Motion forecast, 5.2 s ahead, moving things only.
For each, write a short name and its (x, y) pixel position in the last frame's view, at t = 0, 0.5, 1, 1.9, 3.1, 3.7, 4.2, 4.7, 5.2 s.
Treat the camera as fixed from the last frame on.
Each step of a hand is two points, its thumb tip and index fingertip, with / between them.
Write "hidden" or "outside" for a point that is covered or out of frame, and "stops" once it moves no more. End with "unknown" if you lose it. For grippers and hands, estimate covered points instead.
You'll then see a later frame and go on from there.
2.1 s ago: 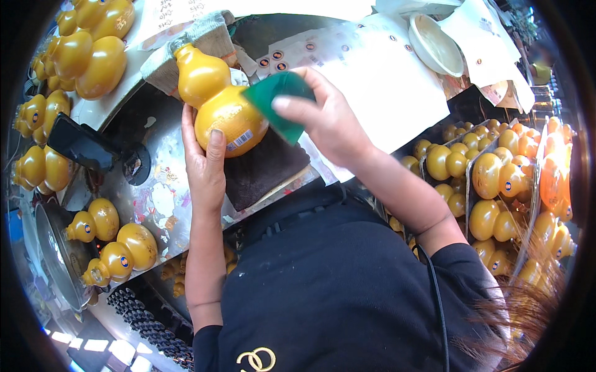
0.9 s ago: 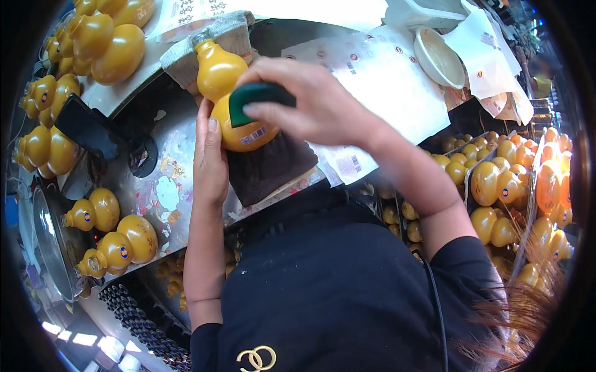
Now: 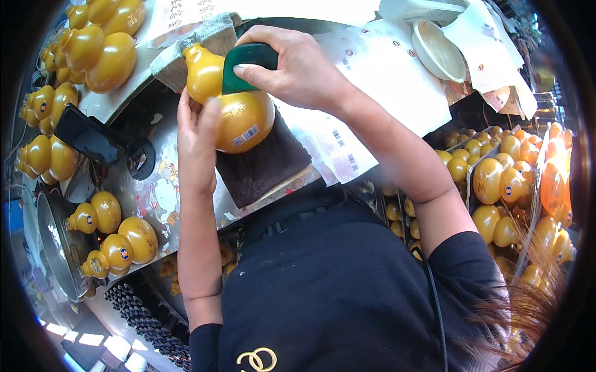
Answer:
green plastic scraper: (246, 68) (254, 145) (247, 147) (391, 111) (413, 165) (396, 139) (266, 117) (283, 98) (283, 104)
round blue logo sticker: (396, 44) (396, 44) (396, 44) (396, 44) (407, 139) (361, 95) (204, 84) (210, 82) (210, 85)
left hand: (219, 101)/(199, 83) (210, 90)/(204, 78) (212, 92)/(208, 79) (161, 154)/(156, 133) (164, 150)/(161, 126) (178, 109)/(169, 89) (196, 84)/(192, 71) (198, 83)/(196, 70) (200, 86)/(197, 71)
right hand: (241, 71)/(244, 50) (267, 169)/(264, 169) (264, 167)/(265, 168) (397, 78)/(393, 68) (409, 138)/(407, 146) (371, 96)/(365, 101) (213, 80)/(222, 78) (208, 72)/(221, 81) (209, 77)/(224, 82)

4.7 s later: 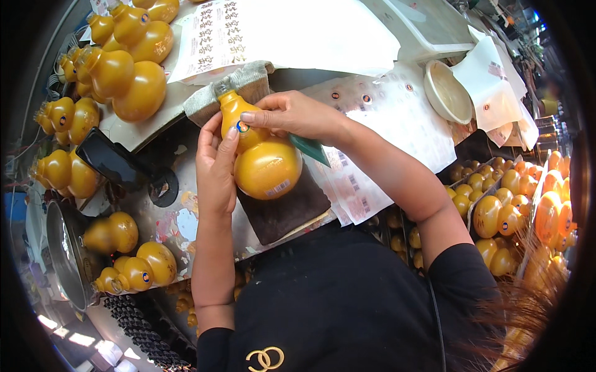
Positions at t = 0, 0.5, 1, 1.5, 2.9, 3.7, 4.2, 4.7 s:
green plastic scraper: (310, 149) (309, 153) (308, 154) (308, 154) (302, 137) (252, 104) (263, 114) (262, 94)
left hand: (231, 128)/(227, 112) (234, 132)/(228, 113) (231, 124)/(230, 111) (227, 129)/(229, 114) (243, 126)/(239, 113) (258, 135)/(240, 111) (229, 121)/(239, 112) (242, 129)/(240, 112)
right hand: (244, 120)/(251, 125) (244, 125)/(253, 125) (244, 124)/(252, 122) (248, 122)/(251, 121) (283, 88)/(270, 114) (252, 106)/(248, 86) (256, 121)/(267, 90) (259, 109)/(259, 80)

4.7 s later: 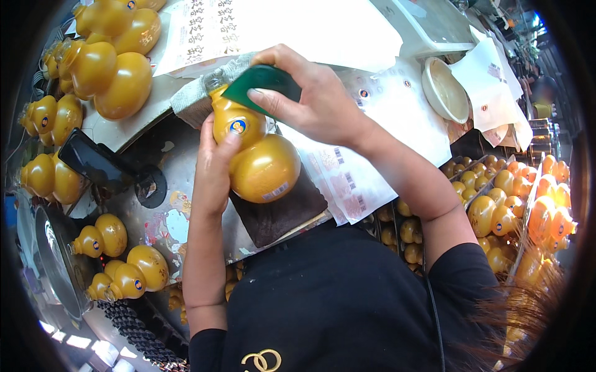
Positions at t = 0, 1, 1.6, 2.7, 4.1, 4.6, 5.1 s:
yellow gourd-shaped bottle: (254, 151) (251, 149) (255, 153) (253, 152) (240, 153) (235, 147) (225, 145)
green plastic scraper: (259, 89) (255, 155) (275, 154) (300, 117) (416, 215) (399, 122) (406, 158)
round blue logo sticker: (407, 84) (407, 84) (407, 84) (407, 84) (407, 84) (409, 84) (416, 173)
left hand: (234, 127)/(232, 107) (202, 133)/(226, 106) (190, 127)/(228, 104) (217, 135)/(221, 111) (209, 131)/(205, 112) (201, 128)/(205, 110) (191, 127)/(200, 112)
right hand: (255, 105)/(255, 73) (278, 158)/(259, 159) (292, 150)/(279, 150) (299, 97)/(287, 97) (400, 192)/(404, 193) (410, 102)/(404, 86) (415, 175)/(410, 166)

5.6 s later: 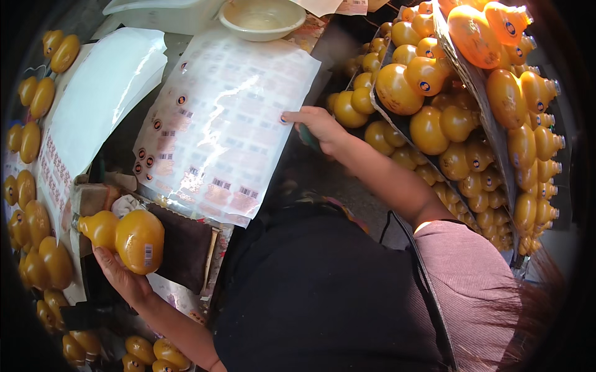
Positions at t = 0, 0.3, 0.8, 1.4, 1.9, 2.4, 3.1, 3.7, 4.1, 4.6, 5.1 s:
green plastic scraper: (307, 136) (321, 140) (182, 184) (144, 192) (150, 202) (146, 201) (146, 202) (143, 201) (148, 206) (155, 205) (137, 189)
round blue logo sticker: (283, 119) (290, 124) (109, 203) (104, 231) stops
left hand: (97, 251)/(98, 231) (99, 252)/(100, 233) (101, 246)/(99, 222) (105, 237)/(100, 222) (104, 240)/(99, 222) (106, 238)/(101, 223) (101, 237)/(99, 223) (100, 241)/(99, 222) (98, 236)/(101, 219) (106, 238)/(103, 221) (93, 242)/(101, 218)
right hand: (285, 115)/(288, 124) (293, 123)/(297, 129) (135, 188)/(135, 192) (102, 211)/(111, 212) (104, 230)/(112, 211) (103, 229)/(113, 216) (100, 229)/(114, 213) (99, 228)/(113, 214) (97, 227)/(115, 212) (110, 232)/(115, 208) (93, 178)/(115, 197)

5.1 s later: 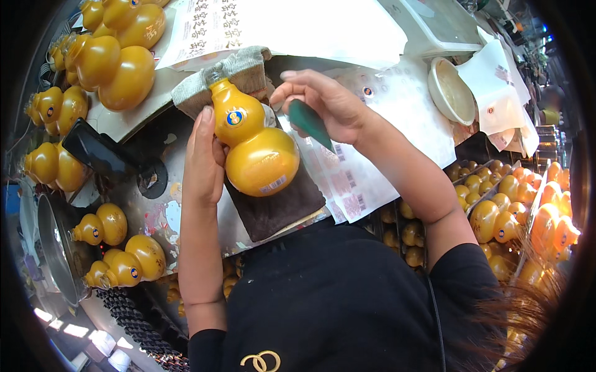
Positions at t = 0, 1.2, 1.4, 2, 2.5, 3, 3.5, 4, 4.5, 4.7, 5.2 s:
green plastic scraper: (310, 123) (232, 85) (224, 79) (244, 137) (270, 124) (227, 86) (251, 85) (256, 156) (305, 106) (311, 115) (306, 150)
round blue logo sticker: (234, 117) (234, 118) (233, 118) (234, 117) (234, 117) (233, 119) (233, 116) (232, 117) (224, 130) (225, 126) (226, 125)
left hand: (206, 111)/(229, 100) (242, 126)/(235, 107) (238, 129)/(234, 106) (202, 115)/(225, 99) (230, 115)/(229, 100) (243, 120)/(231, 103) (214, 106)/(231, 98) (204, 111)/(222, 98) (203, 95)/(216, 94) (190, 100)/(213, 100) (229, 158)/(205, 111)
right hand: (284, 70)/(273, 103) (227, 89)/(223, 70) (222, 84)/(210, 70) (267, 148)/(250, 148) (276, 133)/(258, 122) (225, 86)/(214, 70) (245, 79)/(246, 65) (276, 152)/(256, 155) (310, 116)/(302, 98) (323, 104)/(313, 96) (257, 128)/(249, 105)

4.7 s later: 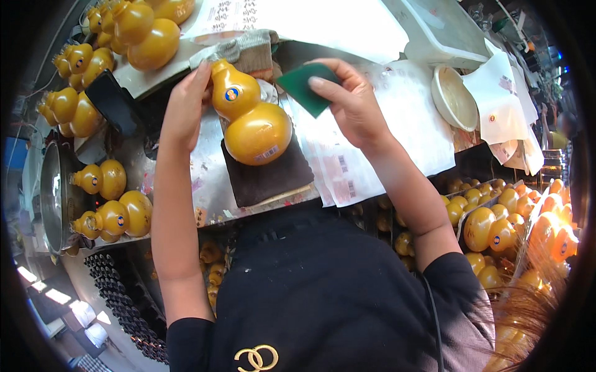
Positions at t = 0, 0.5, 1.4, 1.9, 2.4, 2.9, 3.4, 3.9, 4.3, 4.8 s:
yellow gourd-shaped bottle: (249, 117) (249, 117) (212, 114) (249, 111) (249, 112) (249, 112) (253, 111) stops
green plastic scraper: (306, 86) (302, 124) (322, 137) (297, 121) (295, 116) (293, 118) (293, 131) (300, 113) (288, 122) (300, 121)
round blue logo sticker: hidden hidden hidden (234, 84) (235, 86) (236, 87) (245, 83) stops
left hand: (206, 66)/(225, 72) (229, 116)/(217, 80) (208, 161)/(191, 121) (233, 122)/(217, 93) (227, 96)/(223, 81) (226, 97)/(223, 82) (241, 97)/(227, 79) (240, 103)/(225, 84) (241, 104)/(227, 86) (235, 112)/(225, 90)
right hand: (316, 77)/(310, 72) (258, 95)/(257, 81) (293, 91)/(276, 96) (256, 86)/(250, 78) (253, 86)/(243, 80) (249, 88)/(243, 80) (263, 84)/(271, 86) (264, 71)/(268, 78) (259, 79)/(270, 80) (271, 80)/(268, 70)

